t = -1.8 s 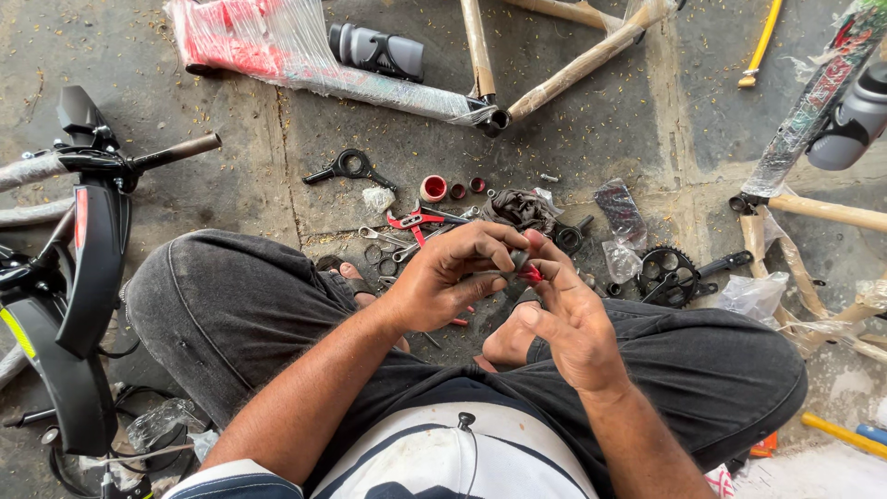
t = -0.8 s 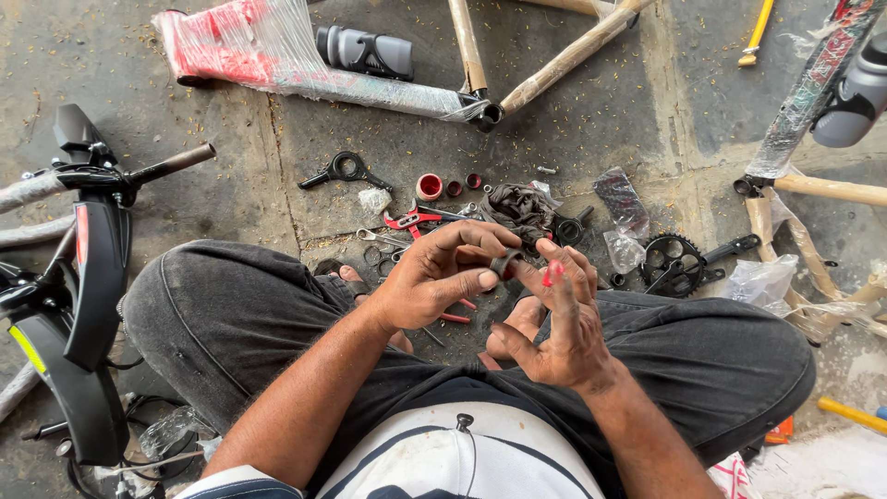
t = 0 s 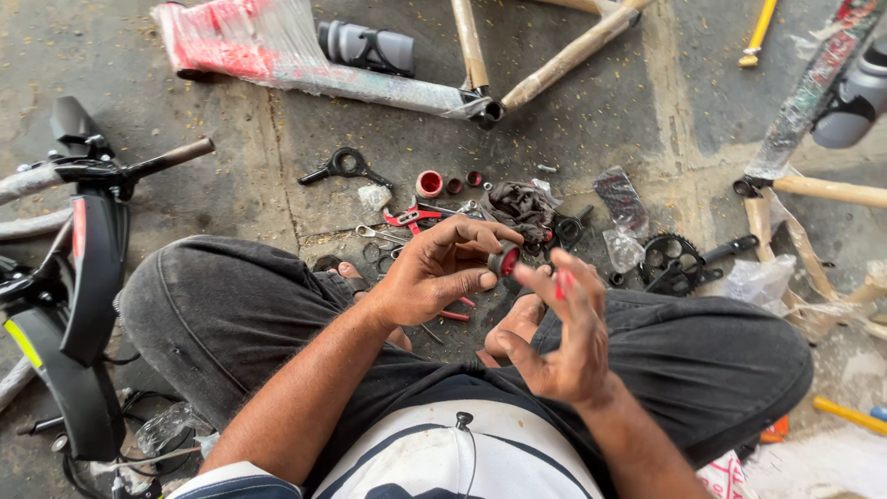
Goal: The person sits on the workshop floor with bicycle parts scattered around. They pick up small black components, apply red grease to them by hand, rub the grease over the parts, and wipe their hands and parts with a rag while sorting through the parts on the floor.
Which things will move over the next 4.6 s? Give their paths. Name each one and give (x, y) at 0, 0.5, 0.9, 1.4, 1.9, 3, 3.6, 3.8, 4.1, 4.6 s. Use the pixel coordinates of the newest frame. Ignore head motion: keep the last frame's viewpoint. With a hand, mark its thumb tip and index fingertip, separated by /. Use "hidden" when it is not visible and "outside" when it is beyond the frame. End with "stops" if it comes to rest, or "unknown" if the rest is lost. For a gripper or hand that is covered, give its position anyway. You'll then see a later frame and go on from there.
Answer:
black threaded bearing cup: (504, 259) (503, 247) (496, 241) (486, 238) (498, 242) (437, 202) (455, 168) stops
black threaded bearing cup: hidden hidden hidden hidden hidden (464, 267) (464, 267) (478, 270) (502, 274) (550, 282)
left hand: (491, 282)/(494, 253) (491, 274)/(494, 245) (484, 229)/(509, 222) (481, 212)/(504, 240) (488, 245)/(507, 230) (441, 222)/(439, 200) (458, 218)/(455, 206) (472, 287)/(466, 280) (479, 286)/(480, 275) (548, 283)/(563, 272)
right hand: (497, 331)/(555, 271) (633, 330)/(557, 249) (563, 349)/(588, 225) (482, 333)/(532, 259) (491, 338)/(547, 229) (610, 230)/(689, 163) (594, 243)/(667, 174) (587, 246)/(660, 171) (589, 227)/(656, 163) (599, 217)/(631, 158)

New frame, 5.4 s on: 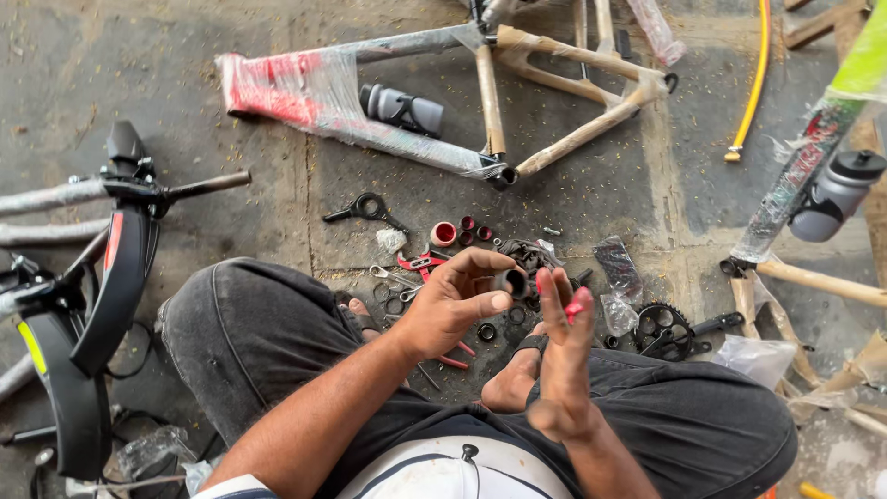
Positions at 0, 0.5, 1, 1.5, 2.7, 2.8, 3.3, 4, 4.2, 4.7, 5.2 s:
left hand: (503, 299)/(508, 263) (503, 298)/(509, 264) (500, 299)/(516, 267) (497, 315)/(512, 279) (489, 300)/(490, 267) (488, 299)/(488, 267) (495, 307)/(494, 275) (497, 306)/(493, 274) (500, 311)/(497, 278) (492, 311)/(497, 287) (493, 317)/(497, 283)
right hand: (540, 396)/(583, 284) (523, 341)/(549, 278) (529, 337)/(570, 293) (512, 348)/(563, 282) (500, 353)/(557, 283) (493, 348)/(547, 288) (484, 359)/(514, 275) (497, 368)/(528, 272) (483, 351)/(526, 273) (517, 340)/(552, 294) (508, 368)/(555, 289)

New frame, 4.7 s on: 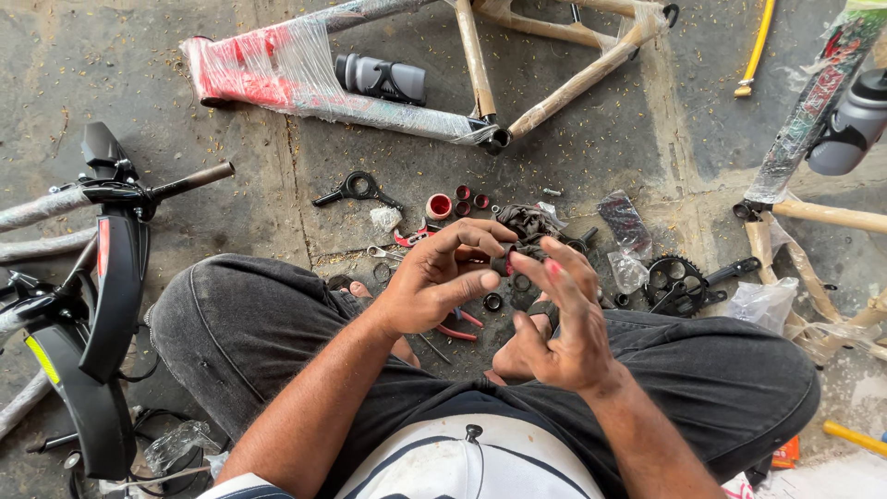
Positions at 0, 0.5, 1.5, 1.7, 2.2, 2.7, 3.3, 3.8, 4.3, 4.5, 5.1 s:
left hand: (491, 281)/(494, 256) (493, 287)/(494, 252) (488, 282)/(492, 247) (490, 282)/(493, 241) (491, 284)/(491, 238) (496, 282)/(495, 238) (501, 285)/(501, 239) (502, 283)/(499, 246) (503, 294)/(512, 254) (506, 304)/(518, 267) (500, 289)/(504, 250)
right hand: (520, 308)/(550, 258) (513, 337)/(554, 252) (507, 324)/(534, 273) (522, 311)/(564, 255) (506, 343)/(552, 265) (561, 346)/(551, 246) (565, 328)/(526, 255) (498, 313)/(519, 250) (526, 320)/(534, 280) (515, 318)/(527, 280) (526, 323)/(522, 262)

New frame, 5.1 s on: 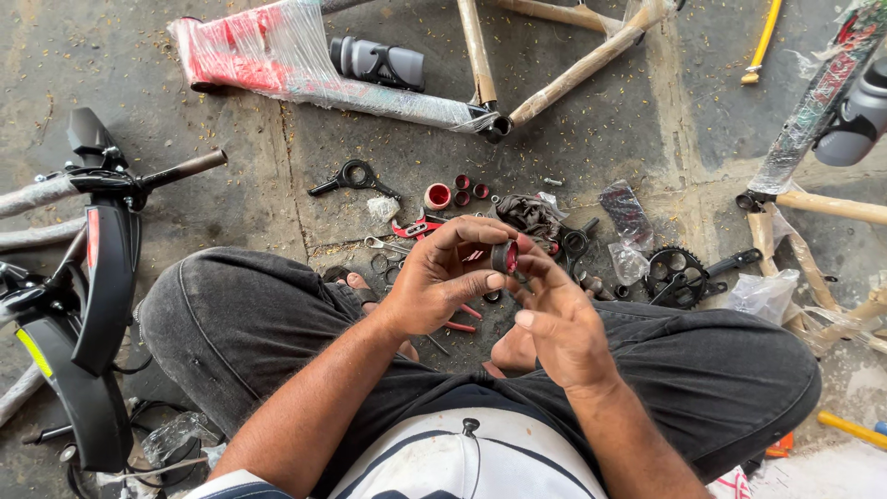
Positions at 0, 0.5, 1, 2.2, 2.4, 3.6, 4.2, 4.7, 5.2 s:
black threaded bearing cup: (504, 258) (506, 261) (500, 247) (501, 245) (502, 250) (510, 254) (517, 263) stops
left hand: (500, 282)/(505, 242) (496, 277)/(503, 248) (496, 274)/(491, 240) (498, 261)/(492, 233) (501, 264)/(495, 237) (502, 280)/(500, 249) (505, 286)/(506, 255) (515, 302)/(522, 280) (510, 299)/(514, 273)
right hand: (526, 316)/(523, 254) (521, 328)/(566, 254) (510, 334)/(547, 247) (513, 308)/(510, 265) (506, 317)/(506, 283) (562, 308)/(546, 264) (663, 275)/(581, 294) (590, 290)/(525, 269) (619, 289)/(540, 266)

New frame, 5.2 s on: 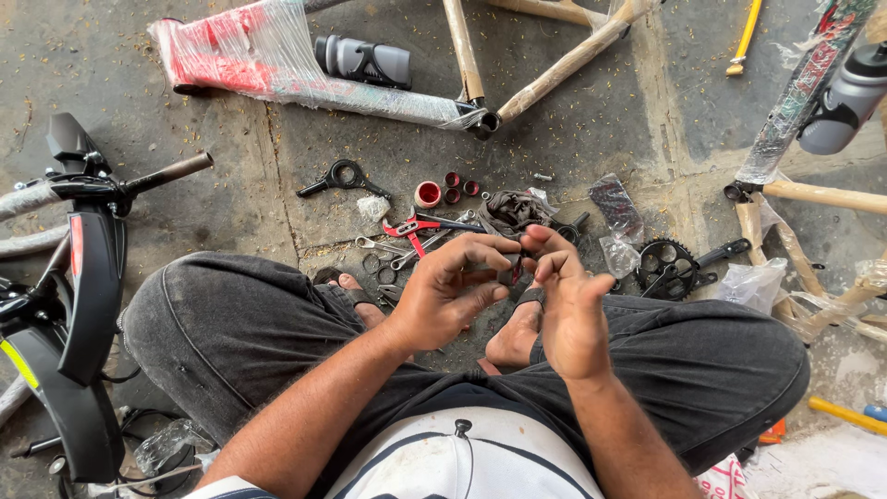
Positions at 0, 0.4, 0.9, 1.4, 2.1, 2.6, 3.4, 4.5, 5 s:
black threaded bearing cup: (511, 265) (506, 260) (500, 254) (498, 254) (503, 256) (476, 226) (512, 187) (490, 170) (490, 170)
dirty grey rag: (517, 211) (517, 211) (517, 211) (517, 211) (517, 211) (517, 211) (517, 211) (516, 258) (464, 286)
left hand: (502, 295)/(506, 269) (497, 284)/(492, 252) (490, 276)/(492, 240) (489, 280)/(488, 248) (492, 277)/(487, 248) (476, 257)/(471, 223) (460, 237)/(450, 223) (482, 231)/(475, 220) (460, 228)/(474, 233)
right hand: (610, 282)/(532, 261) (603, 284)/(524, 239) (540, 321)/(557, 245) (540, 368)/(561, 255) (600, 311)/(517, 266) (523, 309)/(515, 259) (497, 201)/(505, 162) (539, 273)/(547, 221) (457, 318)/(475, 250)

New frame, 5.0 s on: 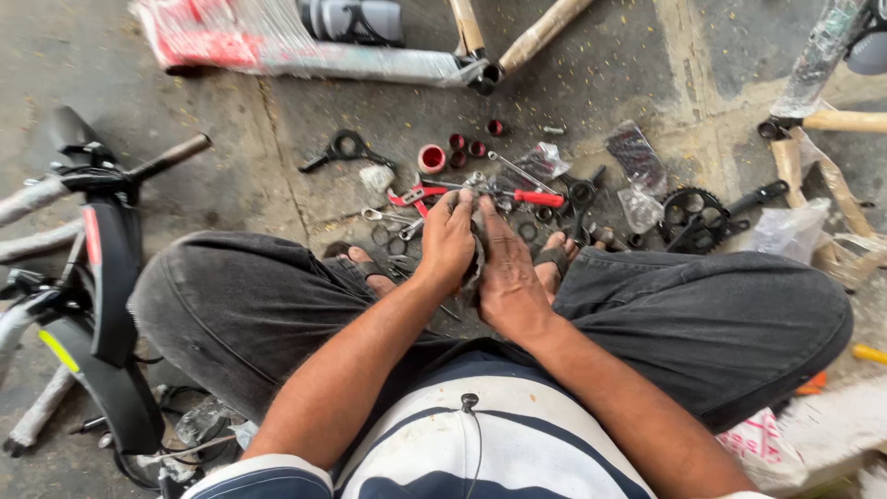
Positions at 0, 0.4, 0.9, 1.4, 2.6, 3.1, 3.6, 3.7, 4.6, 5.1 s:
dirty grey rag: (474, 249) (472, 239) (489, 252) (489, 244) (502, 217) (535, 199) (535, 182) (535, 182) (530, 184) (489, 194)
black metal ring: (499, 254) (499, 254) (499, 254) (499, 254) (499, 254) (499, 254) (494, 237) (494, 233) (485, 203) hidden
left hand: (468, 190)/(483, 195) (460, 175)/(478, 180) (486, 192)/(488, 217) (487, 195)/(487, 200) (467, 176)/(497, 193) (410, 149)/(435, 156) (446, 158)/(454, 164) (448, 159)/(456, 164) (487, 199)/(491, 202) (499, 214)/(495, 209)
right hand: (472, 283)/(484, 212) (504, 258)/(472, 225) (512, 245)/(479, 231) (489, 264)/(477, 230) (522, 226)/(502, 199) (528, 214)/(535, 191) (500, 267)/(497, 254) (505, 274)/(500, 253) (522, 201)/(533, 154) (515, 205)/(514, 187)

